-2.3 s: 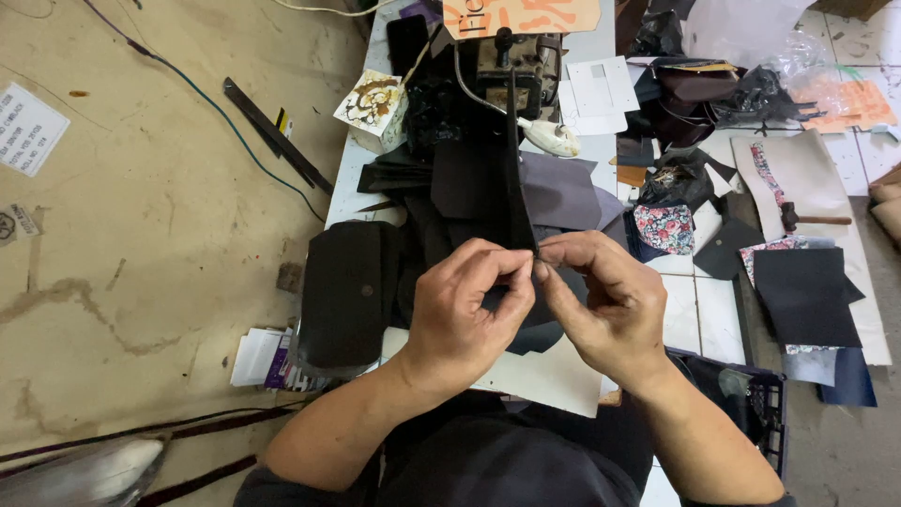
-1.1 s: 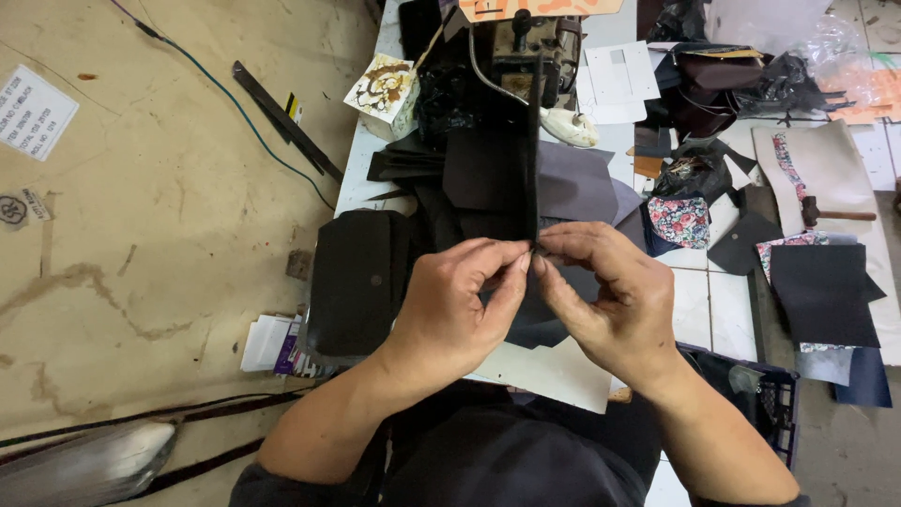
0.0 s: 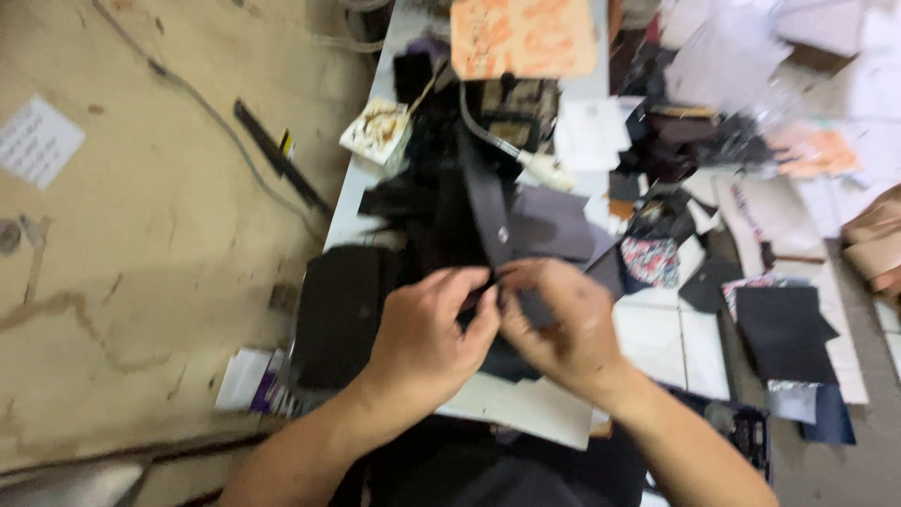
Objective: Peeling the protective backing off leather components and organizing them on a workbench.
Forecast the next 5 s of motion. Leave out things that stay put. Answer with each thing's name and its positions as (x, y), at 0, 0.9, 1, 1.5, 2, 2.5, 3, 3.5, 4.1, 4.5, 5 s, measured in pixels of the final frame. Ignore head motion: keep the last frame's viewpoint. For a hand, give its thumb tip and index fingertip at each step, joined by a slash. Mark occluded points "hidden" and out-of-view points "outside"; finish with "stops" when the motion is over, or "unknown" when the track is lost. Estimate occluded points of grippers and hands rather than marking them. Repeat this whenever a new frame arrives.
black leather flap with metal snap: (487, 204) (483, 224) (482, 218) (479, 221) (483, 224) (481, 223) (488, 222) (487, 230) (494, 228) (500, 224) (490, 236)
leather flap with white backing strip: (465, 204) (451, 233) (447, 224) (445, 227) (447, 228) (442, 228) (445, 225) (442, 234) (446, 227) (453, 224) (448, 232)
left hand: (492, 292)/(489, 278) (476, 288)/(476, 280) (475, 290)/(477, 279) (476, 296)/(475, 292) (472, 289)/(475, 282) (467, 286)/(471, 284) (468, 296)/(471, 292) (461, 290)/(461, 292) (468, 295)/(470, 294) (469, 290)/(471, 289) (484, 301)/(480, 313)
right hand: (503, 291)/(502, 286) (494, 289)/(488, 283) (495, 287)/(487, 282) (480, 293)/(477, 282) (494, 281)/(491, 278) (482, 283)/(477, 281) (478, 286)/(474, 280) (477, 292)/(471, 286) (476, 291)/(477, 288) (495, 282)/(487, 285) (493, 307)/(502, 313)

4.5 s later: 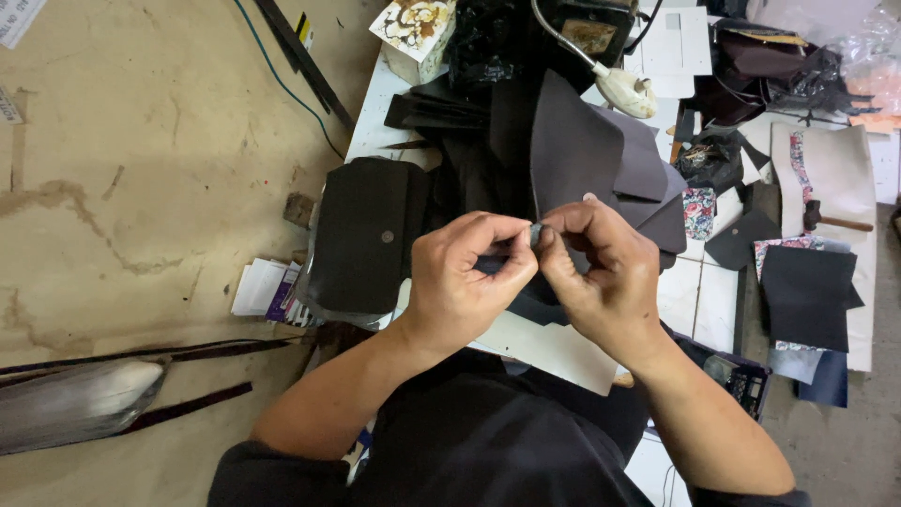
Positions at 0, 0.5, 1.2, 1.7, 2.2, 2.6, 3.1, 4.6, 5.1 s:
black leather flap with metal snap: (574, 158) (559, 172) (578, 178) (585, 186) (591, 181) (602, 183) (589, 203) (616, 215) (582, 209)
leather flap with white backing strip: (514, 152) (506, 162) (539, 174) (534, 176) (549, 179) (572, 186) (579, 203) (588, 214) (537, 191)
left hand: (524, 235)/(527, 234) (541, 249)/(532, 263) (562, 243)/(557, 269) (570, 252)/(556, 272) (571, 249)/(559, 274) (583, 265)/(569, 298) (594, 295)/(588, 331) (568, 328)/(527, 342) (566, 307)/(541, 288)
right hand: (555, 228)/(544, 230) (550, 258)/(556, 265) (572, 255)/(577, 302) (582, 263)/(578, 257) (603, 258)/(587, 261) (585, 281)/(593, 294) (608, 290)/(615, 344) (654, 313)/(672, 349) (581, 299)/(624, 323)

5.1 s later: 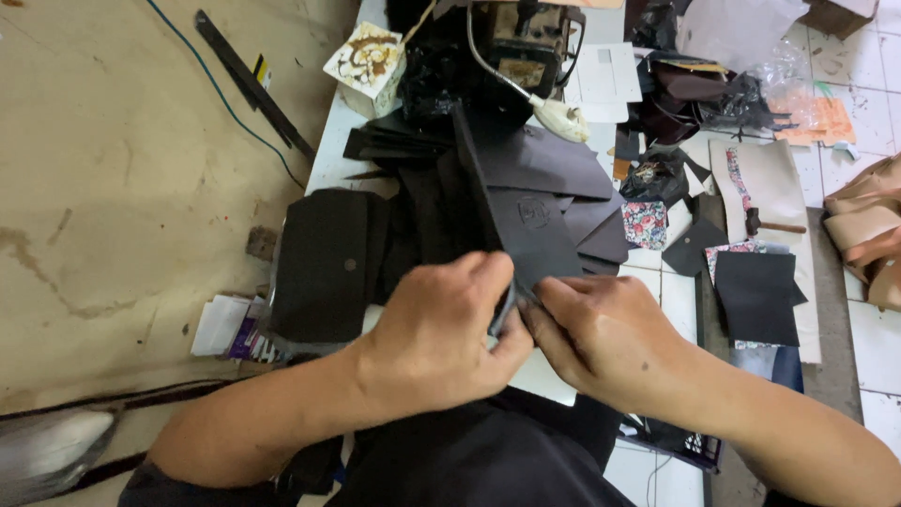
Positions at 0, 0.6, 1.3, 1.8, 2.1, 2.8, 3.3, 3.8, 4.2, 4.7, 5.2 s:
black leather flap with metal snap: (524, 225) (560, 206) (547, 221) (544, 227) (561, 311) (607, 340) (582, 365) (555, 332) (585, 345) (577, 344) (623, 367)
leather flap with white backing strip: (481, 211) (504, 247) (502, 277) (506, 292) (504, 315) (514, 327) (522, 367) (503, 350) (531, 351) (516, 363) (549, 378)
left hand: (516, 316)/(492, 301) (458, 295)/(432, 302) (507, 250)/(476, 265) (524, 226)/(512, 220) (522, 239)/(525, 245) (525, 273)/(545, 270) (548, 296)/(540, 313) (520, 252)/(528, 228) (530, 272)/(545, 257) (533, 288)/(553, 266) (553, 245)/(546, 273)
right hand: (530, 309)/(570, 329) (589, 281)/(595, 281) (533, 243)/(567, 257) (548, 257)/(536, 247) (547, 252)/(543, 245) (586, 281)/(607, 311) (561, 296)/(552, 249) (549, 269)/(545, 198) (574, 267)/(547, 252) (563, 268)/(558, 233) (590, 263)/(587, 290)

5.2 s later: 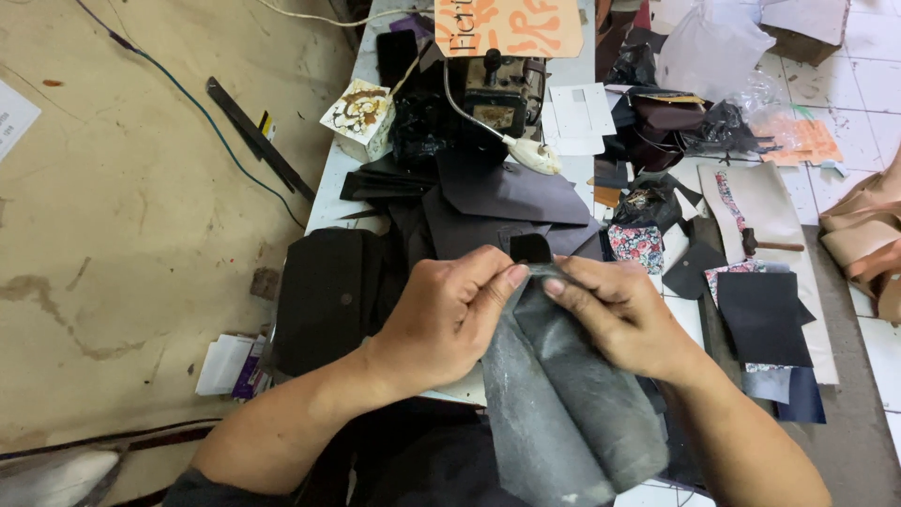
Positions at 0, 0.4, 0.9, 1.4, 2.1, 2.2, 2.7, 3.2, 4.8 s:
black leather flap with metal snap: (591, 380) (567, 372) (556, 370) (570, 320) (531, 308) (530, 309) (540, 330) (589, 353) hidden
leather flap with white backing strip: (524, 394) (505, 379) (504, 369) (494, 321) (477, 348) (474, 349) (464, 364) (490, 373) (69, 270)
left hand: (516, 269)/(514, 296) (519, 282)/(519, 297) (519, 277)/(510, 285) (466, 295)/(460, 303) (496, 253)/(501, 213) (483, 249)/(490, 227) (485, 266)/(485, 242) (469, 280)/(476, 290) outside
right hand: (558, 284)/(558, 310) (551, 301)/(546, 274) (546, 275)/(531, 272) (599, 310)/(559, 244) (513, 311)/(507, 267) (510, 316)/(502, 267) (527, 333)/(533, 331) (592, 283)/(586, 303) unknown

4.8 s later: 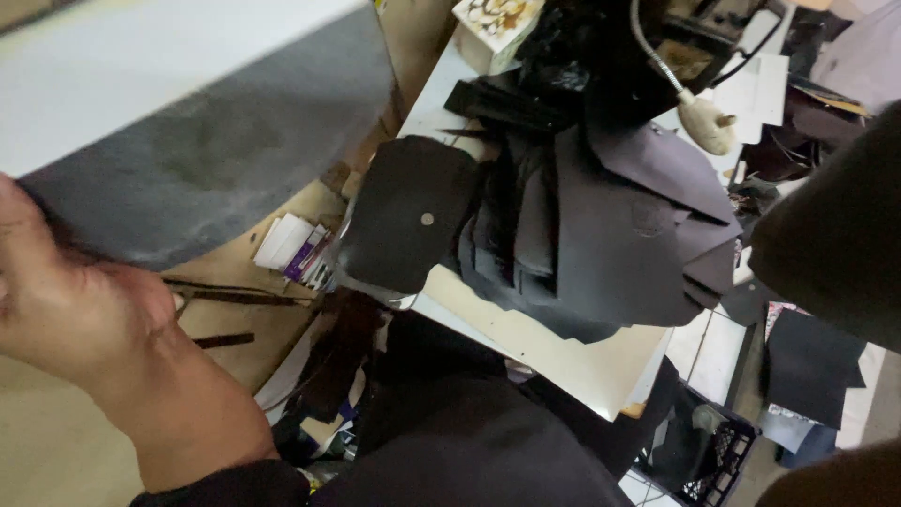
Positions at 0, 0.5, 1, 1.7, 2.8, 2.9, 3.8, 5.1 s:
black leather flap with metal snap: hidden (522, 130) (408, 212) (462, 212) stops
leather flap with white backing strip: (190, 113) (200, 154) (207, 160) (731, 397) (640, 279) stops
double-layer black leather piece: (655, 162) (655, 162) (655, 162) (655, 162) (655, 162) (655, 162) (659, 212) hidden
left hand: (3, 186)/outside outside/(8, 229) (37, 226)/(62, 226) (496, 310)/(518, 285) (590, 184)/(606, 146) (636, 199)/(654, 133) (622, 211)/(636, 192) unknown

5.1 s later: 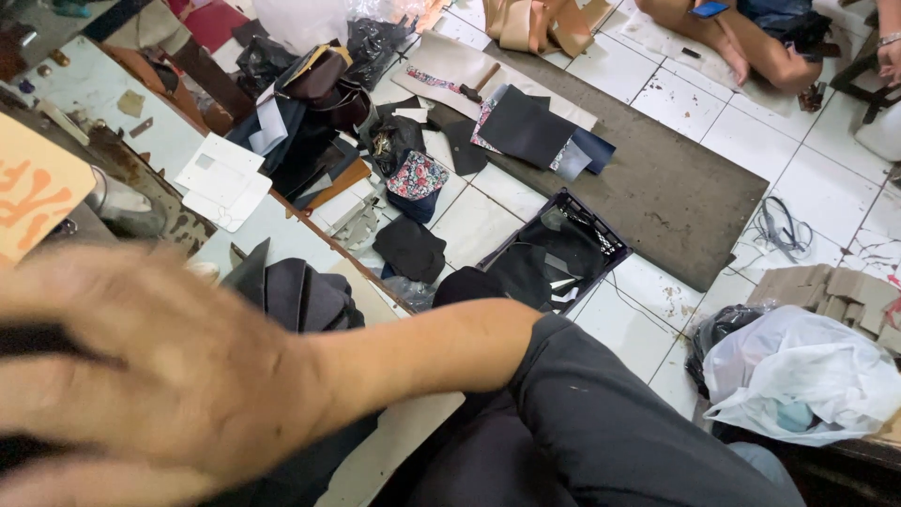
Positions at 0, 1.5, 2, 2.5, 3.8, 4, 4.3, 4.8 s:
double-layer black leather piece: hidden (143, 404) (137, 405) (131, 411) (165, 410) (167, 431) (180, 420) (177, 419)
right hand: (5, 481)/outside outside/(146, 501) (158, 490)/(136, 493) (144, 499)/(119, 506) (173, 441)/(159, 441) (173, 454)/(153, 451) (223, 385)/(211, 377) (235, 369)/(226, 359)

